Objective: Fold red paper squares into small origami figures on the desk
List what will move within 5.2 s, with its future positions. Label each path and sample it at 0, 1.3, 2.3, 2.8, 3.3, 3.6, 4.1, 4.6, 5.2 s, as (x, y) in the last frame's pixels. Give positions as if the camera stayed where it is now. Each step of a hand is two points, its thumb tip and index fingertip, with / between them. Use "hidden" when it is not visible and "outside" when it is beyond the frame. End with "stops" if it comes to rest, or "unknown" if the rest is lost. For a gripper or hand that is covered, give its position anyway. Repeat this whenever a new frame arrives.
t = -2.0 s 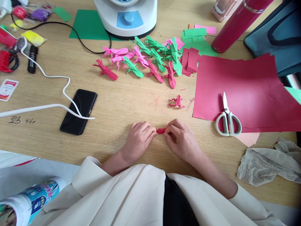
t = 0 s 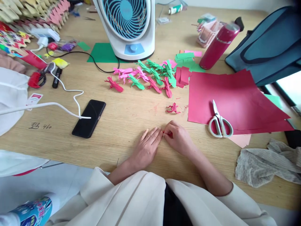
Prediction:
small folded red paper piece: (164, 133) (166, 133) (167, 133) (166, 133) (167, 133) (166, 134) (165, 137) (159, 130) (165, 123)
left hand: (157, 143)/(163, 132) (163, 151)/(164, 133) (165, 154)/(164, 134) (167, 156)/(164, 134) (168, 155)/(165, 134) (168, 155)/(164, 134) (161, 150)/(162, 130) (166, 135)/(161, 134) (172, 130)/(166, 130)
right hand: (167, 134)/(168, 137) (169, 133)/(165, 135) (176, 144)/(167, 138) (172, 146)/(165, 137) (174, 146)/(166, 137) (173, 140)/(167, 133) (166, 137)/(165, 138) (160, 135)/(165, 136) (165, 133)/(164, 135)

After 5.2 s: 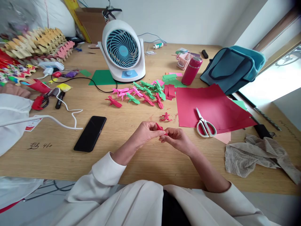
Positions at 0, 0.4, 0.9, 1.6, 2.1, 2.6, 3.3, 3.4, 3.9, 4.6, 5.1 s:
left hand: (167, 133)/(162, 134) (166, 131)/(162, 132) (165, 132)/(160, 134) (162, 129)/(159, 132) (161, 125)/(157, 131) (165, 129)/(162, 132) (166, 131)/(161, 133) (165, 130)/(160, 133) (163, 131)/(160, 133) (161, 128)/(157, 130) (162, 126)/(157, 129)
right hand: (161, 137)/(161, 139) (160, 134)/(160, 139) (160, 136)/(157, 139) (159, 135)/(158, 140) (159, 135)/(158, 141) (161, 132)/(160, 138) (163, 130)/(165, 134) (163, 130)/(164, 134) (161, 133)/(162, 137) (161, 133)/(163, 138) (160, 135)/(162, 141)

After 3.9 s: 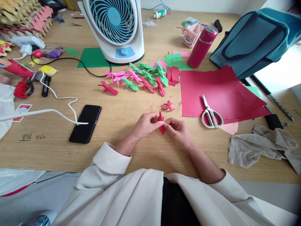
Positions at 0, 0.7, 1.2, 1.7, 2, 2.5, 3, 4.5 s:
small folded red paper piece: (161, 123) (160, 120) (159, 119) (160, 118) (163, 123) (163, 119) (163, 120) (166, 136)
left hand: (165, 122)/(161, 124) (163, 118)/(158, 121) (163, 117)/(157, 120) (162, 116)/(158, 119) (166, 120)/(162, 123) (167, 121)/(162, 123) (168, 122)/(163, 124) (160, 139)/(164, 138)
right hand: (163, 124)/(163, 129) (162, 124)/(164, 130) (162, 127)/(163, 133) (165, 126)/(168, 133) (167, 122)/(167, 127) (163, 126)/(166, 130) (163, 126)/(166, 130) (172, 139)/(168, 137)

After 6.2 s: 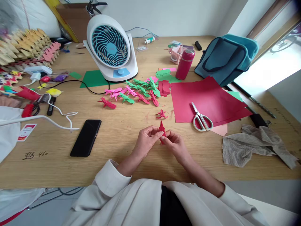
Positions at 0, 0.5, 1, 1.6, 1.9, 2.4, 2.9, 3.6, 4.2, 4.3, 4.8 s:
right hand: (161, 136)/(164, 140) (163, 137)/(163, 135) (167, 134)/(166, 135) (166, 135)/(167, 135) (164, 136)/(166, 137) (163, 137)/(165, 139) (163, 136)/(164, 139) (159, 138)/(162, 141) (160, 138)/(164, 142) (159, 139)/(164, 142) (164, 137)/(166, 141)

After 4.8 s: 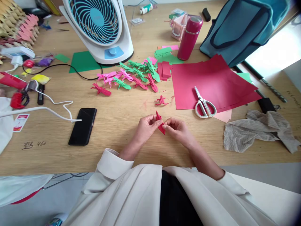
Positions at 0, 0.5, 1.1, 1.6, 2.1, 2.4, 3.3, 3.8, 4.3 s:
right hand: (163, 125)/(165, 129) (164, 125)/(168, 131) (163, 133)/(156, 132) (162, 134)/(155, 133) (161, 134)/(160, 131) (161, 132)/(166, 126) (160, 130)/(161, 122) (159, 128)/(161, 132) (158, 128)/(164, 135)

